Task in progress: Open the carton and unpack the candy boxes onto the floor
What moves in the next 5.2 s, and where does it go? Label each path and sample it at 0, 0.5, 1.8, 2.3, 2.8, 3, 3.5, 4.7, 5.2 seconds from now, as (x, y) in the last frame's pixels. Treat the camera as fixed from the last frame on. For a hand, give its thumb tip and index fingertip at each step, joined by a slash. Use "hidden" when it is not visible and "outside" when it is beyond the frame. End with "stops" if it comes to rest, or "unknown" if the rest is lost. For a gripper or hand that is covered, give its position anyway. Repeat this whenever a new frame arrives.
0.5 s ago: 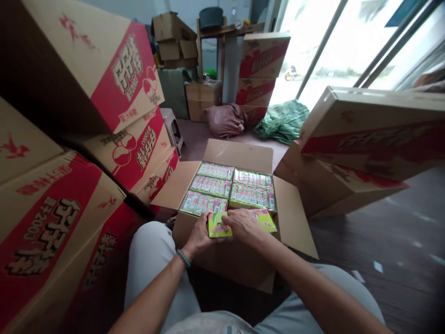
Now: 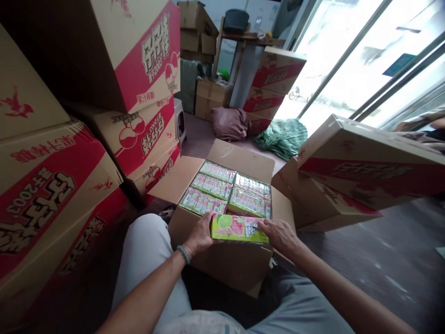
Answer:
green candy box: (240, 228) (245, 230) hidden hidden (289, 227) stops
green candy box: (250, 202) (250, 202) (248, 206) (248, 213) (252, 231) (251, 230) (251, 233) (304, 224) (298, 213)
small utility knife: hidden hidden (263, 198) (249, 193) (252, 219) hidden hidden (314, 226) hidden
left hand: (223, 239)/(220, 216) (221, 237)/(221, 215) (220, 203)/(216, 196) (221, 203)/(218, 198) (233, 236)/(235, 208) (232, 233)/(234, 210) (231, 229)/(235, 211) (200, 198)/(189, 189) (194, 202)/(190, 195)

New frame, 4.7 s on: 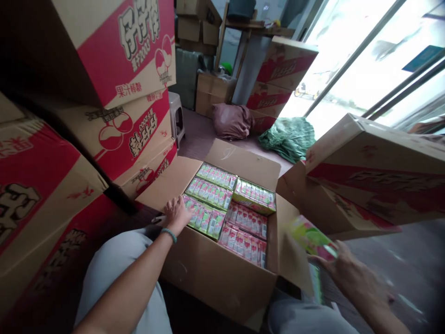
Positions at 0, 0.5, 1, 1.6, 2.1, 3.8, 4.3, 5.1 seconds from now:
green candy box: (313, 239) (306, 226) stops
green candy box: (203, 218) (200, 215) (206, 215) (238, 226) (234, 227) hidden hidden hidden
green candy box: (254, 196) (254, 196) (254, 196) (254, 196) (254, 196) (256, 191) (259, 210) (253, 206)
small utility knife: (330, 250) hidden hidden hidden hidden (254, 195) (246, 225) (258, 206)
left hand: (194, 208)/(182, 196) (187, 213)/(183, 203) (193, 208)/(181, 195) (219, 240)/(219, 208) (220, 230)/(222, 215) (217, 234)/(215, 223) (219, 234)/(216, 223) (224, 236)/(215, 207)

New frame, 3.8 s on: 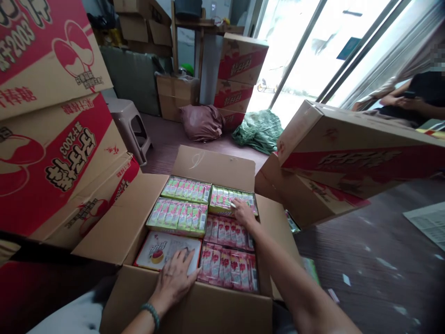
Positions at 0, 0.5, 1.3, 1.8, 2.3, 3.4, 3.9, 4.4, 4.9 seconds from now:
green candy box: (233, 200) (239, 222) (233, 219) (232, 256) (235, 256) (305, 211) (310, 255) stops
green candy box: (178, 215) (178, 215) (178, 215) (178, 215) (178, 215) (178, 215) (180, 216) (174, 229) (211, 253)
small utility knife: (233, 204) (228, 246) (237, 219) (231, 257) hidden (323, 225) (203, 217) (204, 237) (247, 283)
left hand: (195, 268)/(193, 251) (197, 268)/(193, 252) (202, 271)/(187, 233) (206, 287)/(202, 244) (208, 279)/(205, 244) (198, 272)/(194, 249) (164, 216)/(156, 211) (166, 219)/(148, 209) (188, 267)/(179, 240)
right hand: (239, 210)/(232, 202) (229, 246)/(223, 235) (241, 233)/(242, 219) (228, 265)/(228, 253) (227, 265)/(225, 262) (303, 232)/(319, 233) (194, 215)/(202, 215) (197, 242)/(207, 223) (240, 281)/(242, 283)

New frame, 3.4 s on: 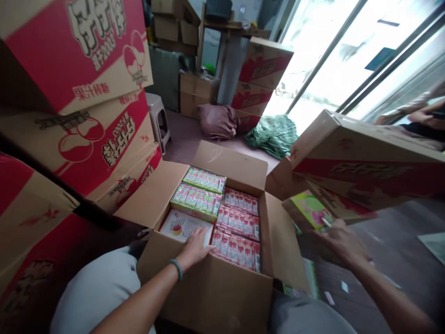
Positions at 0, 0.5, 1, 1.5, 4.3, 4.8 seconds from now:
green candy box: (311, 212) (312, 253) stops
green candy box: (197, 200) (197, 201) (192, 209) (222, 234) (360, 295) (360, 295)
green candy box: (204, 180) (204, 180) (204, 180) (204, 180) (207, 181) (210, 199)
small utility knife: (327, 222) (218, 204) (218, 221) (254, 260) (224, 190) (232, 216)
left hand: (213, 246)/(209, 229) (186, 198)/(179, 193) (190, 200)/(174, 191) (205, 240)/(199, 218) (203, 185)/(193, 171) (199, 198)/(192, 184)
right hand: (308, 225)/(322, 229) (211, 201)/(216, 203) (212, 223)/(221, 209) (248, 257)/(249, 260) (218, 192)/(220, 189) (226, 211)/(224, 219)

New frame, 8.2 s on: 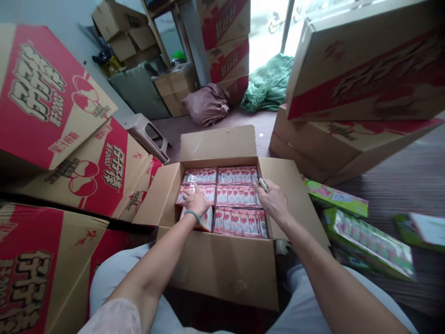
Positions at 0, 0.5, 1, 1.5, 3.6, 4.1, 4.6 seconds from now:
red and orange candy box: (197, 217) (218, 206) (235, 217) (213, 214) (265, 186) (337, 215) (337, 215)
small utility knife: (264, 186) (246, 192) (260, 200) (274, 208) (328, 183) (285, 174) (270, 177)
left hand: (208, 203)/(198, 191) (206, 219)/(194, 188) (210, 224)/(217, 204) (194, 223)/(196, 203) (261, 192)/(251, 192) (226, 195)/(225, 203) (229, 198)/(231, 206)
right hand: (256, 184)/(256, 185) (248, 193)/(247, 199) (230, 219)/(226, 218) (279, 210)/(274, 216) (331, 182)/(314, 182) (284, 176)/(279, 184) (269, 175)/(271, 189)

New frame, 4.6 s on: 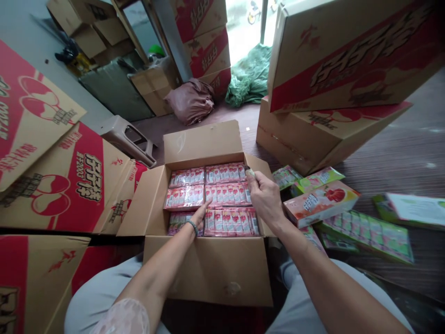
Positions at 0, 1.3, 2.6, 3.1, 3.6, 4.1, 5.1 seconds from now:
red and orange candy box: (232, 222) (221, 194) (292, 163) (266, 154) stops
red and orange candy box: (228, 194) (228, 194) (228, 194) (229, 193) (232, 210) (199, 219) (184, 262)
small utility knife: (250, 174) (219, 191) hidden (254, 208) (246, 200) (220, 201) hidden
left hand: (215, 198)/(218, 205) (194, 205)/(193, 186) (284, 157)/(277, 167) (224, 190)/(215, 186) (217, 218)/(218, 203) (190, 227)/(183, 204) (181, 262)/(173, 241)
right hand: (249, 173)/(252, 187) (223, 196)/(221, 197) (243, 216)/(238, 213) (259, 207)/(258, 213) (253, 201)/(250, 208) (223, 205)/(225, 209) (205, 240)/(203, 239)

